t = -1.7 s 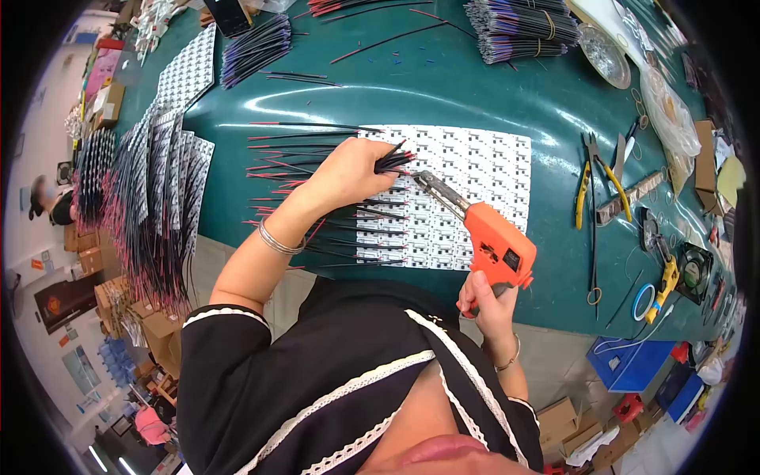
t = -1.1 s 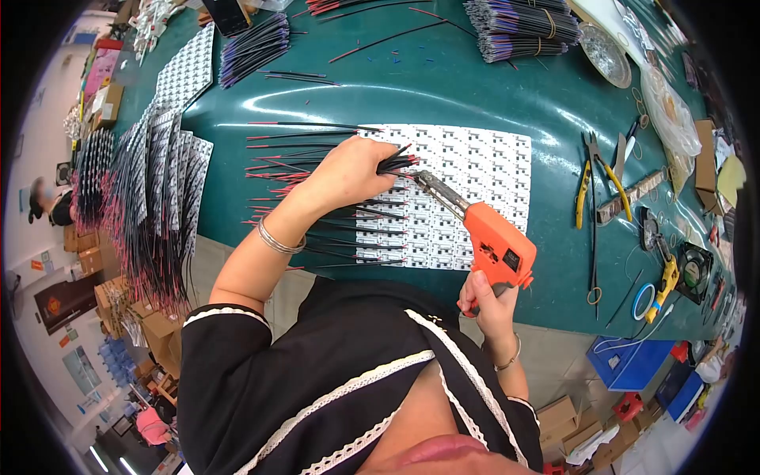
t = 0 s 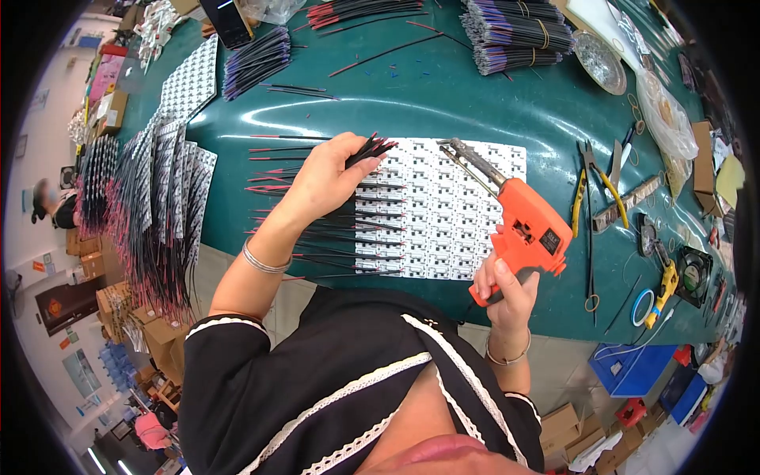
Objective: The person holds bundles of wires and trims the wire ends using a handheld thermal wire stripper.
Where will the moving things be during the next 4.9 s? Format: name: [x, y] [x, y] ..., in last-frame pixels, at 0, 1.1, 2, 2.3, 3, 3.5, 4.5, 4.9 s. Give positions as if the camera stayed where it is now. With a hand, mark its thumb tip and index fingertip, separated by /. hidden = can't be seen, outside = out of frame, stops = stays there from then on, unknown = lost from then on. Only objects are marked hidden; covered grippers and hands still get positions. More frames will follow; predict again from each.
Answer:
orange soldering gun: [528, 222] [491, 230] [498, 232] [513, 223] [510, 207] [502, 211] [502, 213] [494, 214]
bundle of black wires with red tips: [361, 152] [381, 162] [384, 162] [380, 161] [372, 140] [377, 152] [384, 147] [385, 147]
left hand: [372, 161]/[369, 157] [390, 168]/[380, 163] [392, 169]/[392, 160] [393, 168]/[385, 161] [388, 150]/[382, 141] [386, 159]/[383, 145] stops
right hand: [501, 261]/[498, 228] [470, 261]/[468, 263] [476, 266]/[472, 255] [490, 256]/[487, 246] [486, 241]/[482, 225] [480, 245]/[478, 237] [479, 249]/[477, 246] [475, 246]/[472, 244]

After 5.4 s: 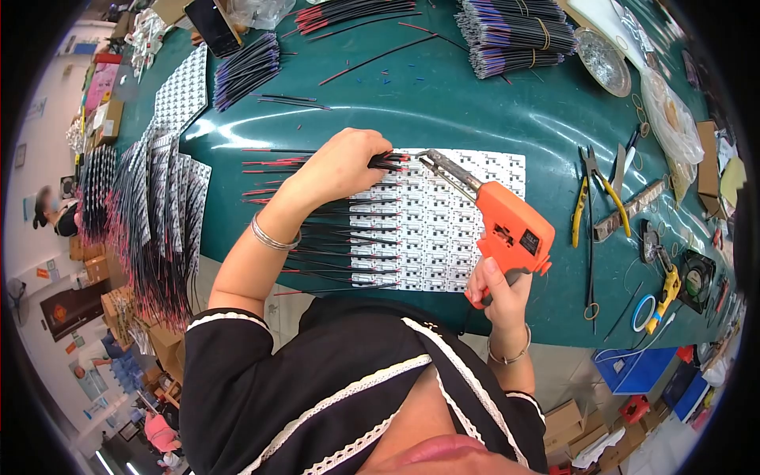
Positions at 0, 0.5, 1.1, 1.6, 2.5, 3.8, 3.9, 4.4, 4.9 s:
orange soldering gun: [512, 223] [507, 213] [497, 212] [489, 211] [491, 213] [493, 215] [493, 215] [571, 253] [558, 257]
bundle of black wires with red tips: [378, 160] [362, 142] [368, 149] [371, 152] [370, 143] [372, 146] [372, 146] [367, 147] [351, 121]
left hand: [382, 170]/[382, 155] [381, 152]/[376, 142] [382, 154]/[377, 146] [379, 158]/[376, 149] [380, 153]/[377, 146] [381, 156]/[382, 144] [381, 156]/[381, 144] [382, 154]/[380, 143] [359, 119]/[356, 113]
right hand: [488, 259]/[481, 246] [482, 249]/[478, 235] [473, 246]/[472, 239] [467, 243]/[467, 237] [471, 246]/[467, 237] [470, 249]/[469, 246] [471, 249]/[469, 246] [543, 270]/[545, 248] [532, 274]/[530, 261]

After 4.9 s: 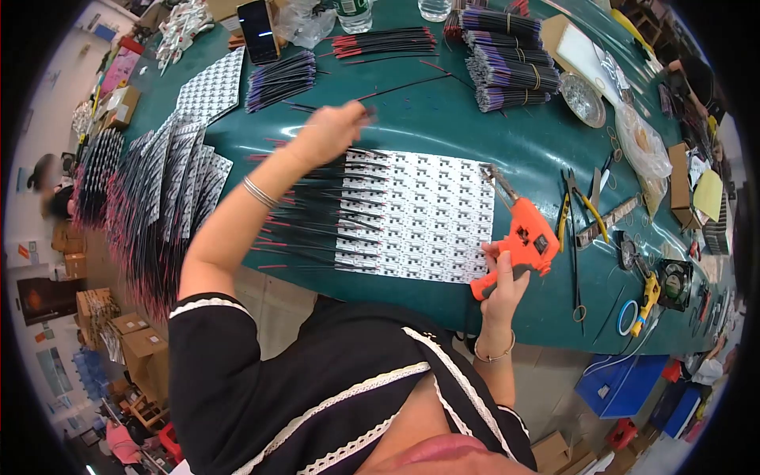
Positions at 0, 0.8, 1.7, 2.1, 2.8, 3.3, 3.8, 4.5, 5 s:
orange soldering gun: [528, 235] [555, 262] [489, 318] [467, 330] [461, 328] [451, 324] [453, 323] [448, 320] [445, 321]
bundle of black wires with red tips: [354, 118] [363, 45] [372, 249] [377, 253] [370, 249] [370, 247] [370, 246] [366, 244] [363, 242]
left hand: [361, 116]/[359, 113] [377, 36]/[379, 36] [379, 260]/[379, 248] [383, 261]/[379, 253] [377, 256]/[371, 250] [376, 255]/[369, 249] [373, 254]/[366, 248] [369, 253]/[363, 245] [366, 249]/[360, 244]
right hand: [505, 251]/[503, 242] [530, 278]/[532, 260] [464, 339]/[465, 319] [446, 352]/[446, 339] [440, 350]/[439, 340] [431, 345]/[432, 333] [432, 345]/[432, 335] [427, 343]/[425, 340] [424, 342]/[422, 340]

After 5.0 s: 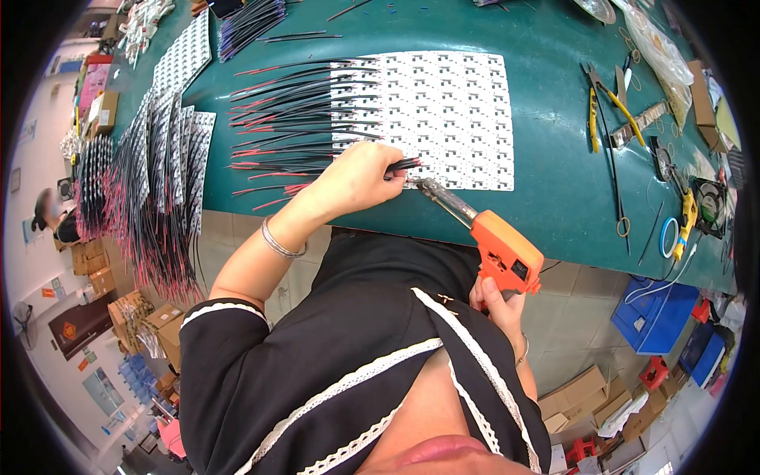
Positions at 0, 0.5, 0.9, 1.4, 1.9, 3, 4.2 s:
orange soldering gun: [505, 249] [515, 247] [517, 241] [513, 238] [504, 234] [498, 231] [529, 225]
bundle of black wires with red tips: [394, 167] [392, 166] [384, 152] [378, 154] [380, 156] [385, 154] [365, 101]
left hand: [400, 176]/[390, 171] [397, 176]/[391, 171] [391, 158]/[389, 150] [392, 160]/[382, 155] [390, 160]/[379, 160] [394, 159]/[384, 156] [373, 109]/[370, 100]
right hand: [486, 279]/[481, 276] [494, 275]/[486, 265] [495, 269]/[488, 258] [491, 269]/[487, 254] [484, 265]/[480, 257] [479, 265]/[477, 257] [508, 252]/[500, 248]

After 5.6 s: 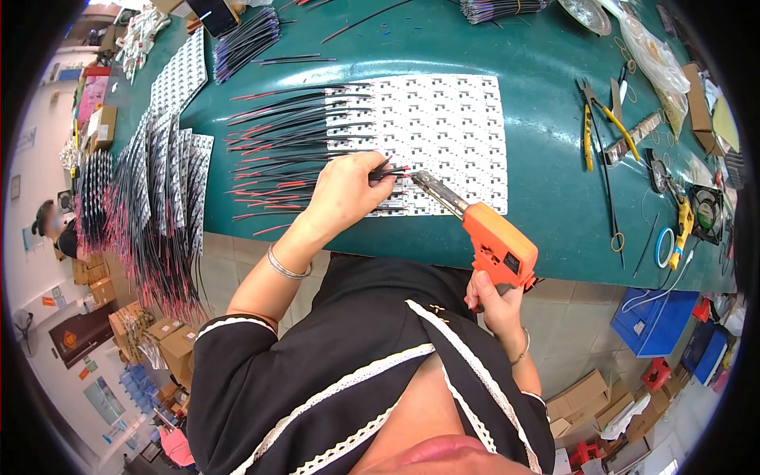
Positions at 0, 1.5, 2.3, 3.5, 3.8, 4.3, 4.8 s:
orange soldering gun: [496, 242] [514, 237] [513, 222] [506, 221] [500, 223] [515, 220] [520, 214]
bundle of black wires with red tips: [379, 173] [375, 168] [371, 153] [378, 160] [379, 158] [380, 160] [355, 148]
left hand: [391, 178]/[378, 173] [390, 173]/[383, 165] [386, 160]/[379, 149] [388, 161]/[383, 155] [387, 162]/[384, 155] [388, 163]/[385, 156] [372, 151]/[371, 141]
right hand: [476, 274]/[474, 259] [493, 268]/[486, 249] [492, 253]/[487, 233] [486, 251]/[480, 243] [483, 254]/[478, 245] [495, 252]/[487, 234] [499, 246]/[490, 226]

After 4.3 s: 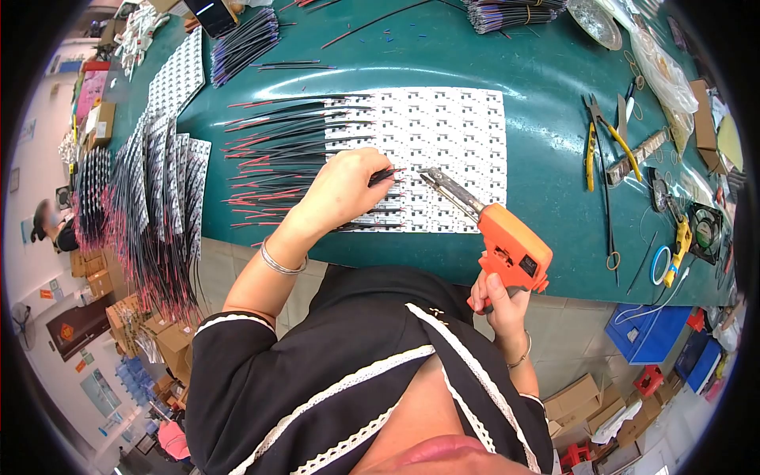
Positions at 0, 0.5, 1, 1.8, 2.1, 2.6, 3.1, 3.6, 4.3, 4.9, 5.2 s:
orange soldering gun: [512, 243] [517, 238] [504, 229] [503, 226] [499, 226] [504, 228] [498, 229] [529, 221] [541, 217] [505, 211] [500, 210]
bundle of black wires with red tips: [379, 177] [354, 166] [373, 165] [376, 164] [376, 165] [378, 167] [379, 160] [380, 160] [356, 144] [374, 144] [376, 144]
left hand: [387, 181]/[385, 173] [371, 170]/[371, 159] [385, 165]/[383, 158] [386, 165]/[382, 161] [387, 164]/[382, 161] [389, 165]/[383, 161] [387, 162]/[384, 158] [386, 163]/[384, 158] [365, 150]/[368, 140] [386, 148]/[380, 140] [387, 148]/[381, 141]
right hand: [490, 275]/[483, 255] [494, 270]/[486, 248] [484, 260]/[479, 248] [483, 257]/[478, 245] [481, 256]/[475, 252] [482, 259]/[477, 245] [479, 260]/[476, 256] [509, 259]/[496, 231] [518, 255]/[504, 222] [484, 246]/[477, 239] [480, 243]/[474, 240]

